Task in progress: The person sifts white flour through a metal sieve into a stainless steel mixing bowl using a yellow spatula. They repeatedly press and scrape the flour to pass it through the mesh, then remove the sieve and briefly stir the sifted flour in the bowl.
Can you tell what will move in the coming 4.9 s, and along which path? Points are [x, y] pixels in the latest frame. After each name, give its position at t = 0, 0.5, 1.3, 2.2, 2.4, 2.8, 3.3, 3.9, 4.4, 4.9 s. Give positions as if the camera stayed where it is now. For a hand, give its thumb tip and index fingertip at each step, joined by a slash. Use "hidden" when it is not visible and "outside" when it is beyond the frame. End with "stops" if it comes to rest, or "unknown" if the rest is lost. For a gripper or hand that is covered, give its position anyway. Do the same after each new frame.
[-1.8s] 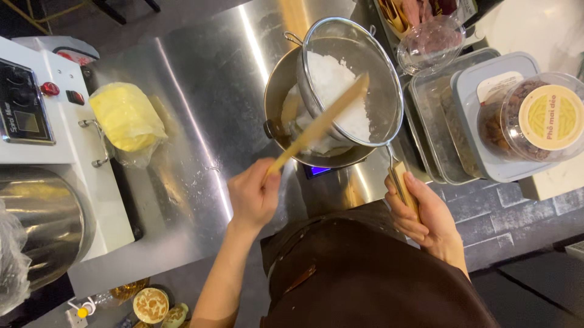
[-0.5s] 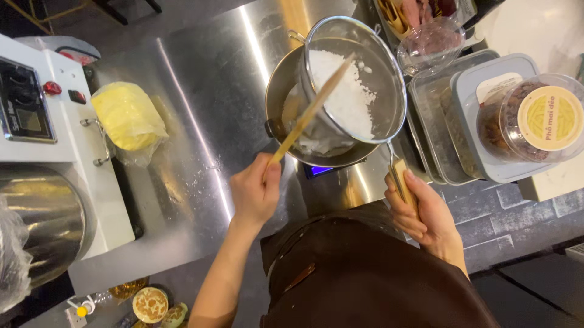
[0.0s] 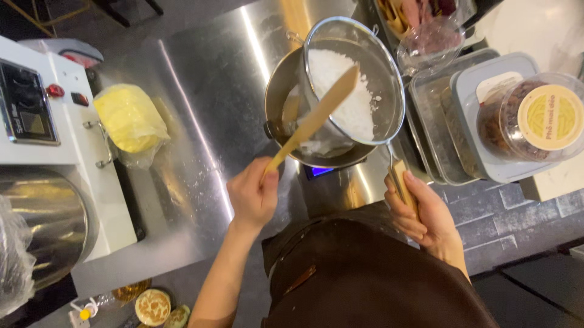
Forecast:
yellow spatula: [304, 130] [306, 125] [307, 134] [306, 126] [311, 128] [308, 133] [306, 121] [309, 127] [310, 135] [299, 161]

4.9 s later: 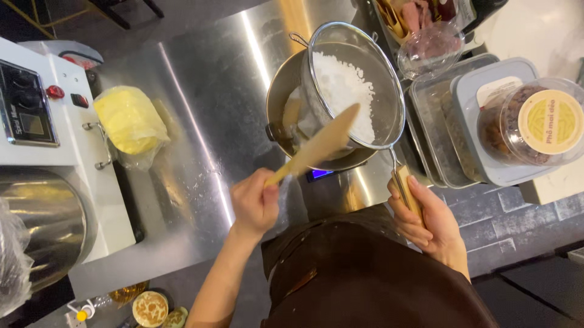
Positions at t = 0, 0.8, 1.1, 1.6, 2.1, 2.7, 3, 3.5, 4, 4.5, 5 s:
yellow spatula: [299, 161] [308, 138] [293, 151] [304, 123] [299, 122] [301, 125] [287, 126] [296, 131] [291, 141] [306, 120] [297, 140]
left hand: [277, 169]/[277, 175] [277, 170]/[277, 174] [275, 170]/[276, 176] [275, 165]/[274, 174] [268, 166]/[267, 172] [271, 161]/[269, 171] [264, 163]/[264, 171] [269, 166]/[270, 172] [271, 162]/[272, 170] [275, 163]/[274, 173] [271, 168]/[272, 172]

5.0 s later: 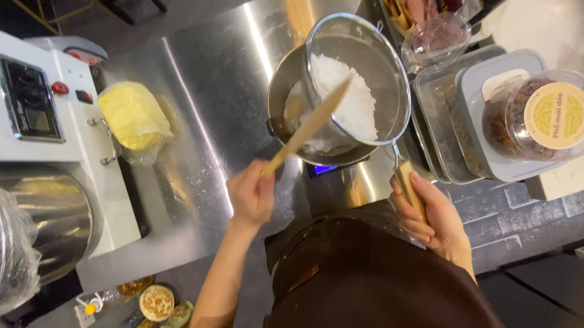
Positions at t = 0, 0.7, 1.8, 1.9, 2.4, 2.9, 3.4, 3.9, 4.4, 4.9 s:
metal sieve with wooden handle: [356, 83] [355, 81] [355, 83] [352, 87] [357, 83] [350, 88] [346, 91] [339, 98] stops
yellow spatula: [297, 139] [299, 139] [301, 139] [294, 152] [301, 129] [282, 154] [278, 128] [296, 132] [289, 111] [272, 145]
left hand: [272, 167]/[273, 172] [271, 171]/[273, 176] [275, 176]/[276, 182] [276, 173]/[276, 181] [276, 172]/[275, 178] [252, 192]/[250, 159] [286, 142]/[281, 117] [278, 155]/[298, 119] [273, 134]/[285, 97] [270, 164]/[276, 131]
right hand: [414, 172]/[397, 191] [413, 171]/[396, 187] [413, 172]/[396, 191] [411, 175]/[395, 191] [413, 171]/[396, 189] [396, 175]/[383, 189] [391, 176]/[379, 190] stops

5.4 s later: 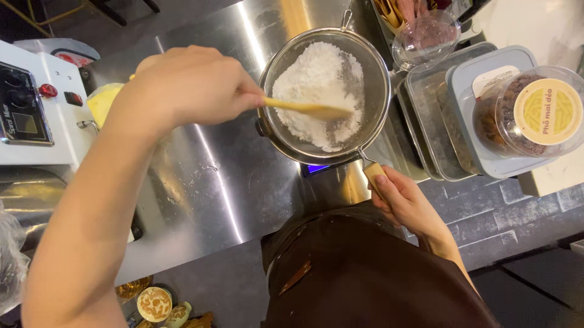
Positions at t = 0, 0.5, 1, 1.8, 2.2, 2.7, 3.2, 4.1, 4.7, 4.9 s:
yellow spatula: [251, 99] [291, 138] [264, 160] [283, 152] [269, 114] [287, 127] [280, 106] [262, 101] [268, 89] [260, 89]
left hand: [257, 102]/[256, 97] [271, 166]/[288, 122] [250, 173]/[278, 136] [265, 174]/[289, 132] [249, 146]/[269, 97] [272, 153]/[284, 112] [261, 138]/[276, 92] [257, 97]/[253, 114] [260, 85]/[255, 98] [254, 83]/[252, 91]

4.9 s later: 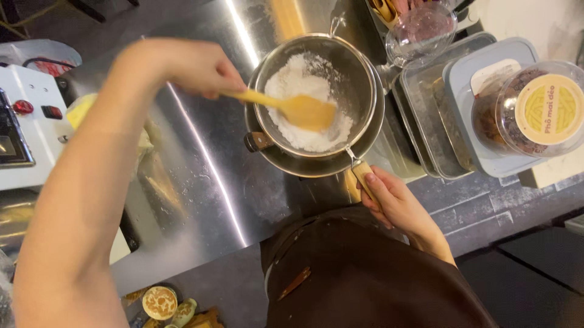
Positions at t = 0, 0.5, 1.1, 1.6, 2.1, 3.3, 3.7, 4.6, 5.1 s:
yellow spatula: [248, 96] [248, 94] [283, 156] [264, 151] [301, 166] [283, 183] [245, 83] [238, 64] [236, 55]
left hand: [242, 91]/[240, 98] [244, 91]/[244, 91] [265, 185]/[281, 140] [262, 182]/[258, 163] [332, 165]/[317, 152] [301, 178]/[303, 176] [223, 42]/[246, 72] [223, 22]/[243, 54] [220, 16]/[242, 50]
right hand: [371, 174]/[364, 192] [370, 174]/[362, 190] [366, 174]/[352, 188] [368, 173]/[353, 187] [369, 174]/[353, 188] [368, 175]/[358, 189] [370, 175]/[358, 187] [369, 172]/[365, 192] [370, 173]/[363, 190]

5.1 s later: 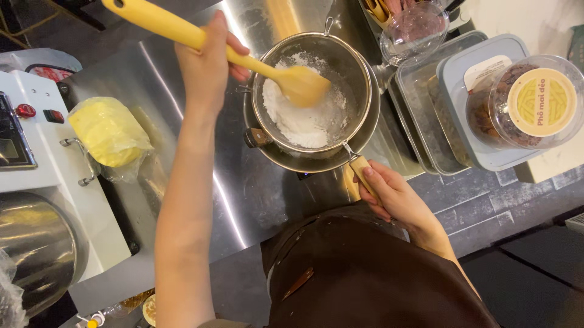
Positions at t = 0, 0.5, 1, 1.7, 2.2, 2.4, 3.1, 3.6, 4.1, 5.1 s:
yellow spatula: [233, 56] [236, 92] [304, 160] [313, 163] [224, 101] [232, 82] [237, 82] [259, 75] [303, 136] [300, 144]
left hand: [217, 18]/[239, 51] [254, 79]/[259, 88] [331, 156]/[314, 152] [336, 157]/[314, 168] [206, 69]/[230, 97] [216, 46]/[235, 72] [224, 48]/[245, 80] [242, 35]/[260, 67] [334, 141]/[311, 141] [333, 150]/[307, 154]

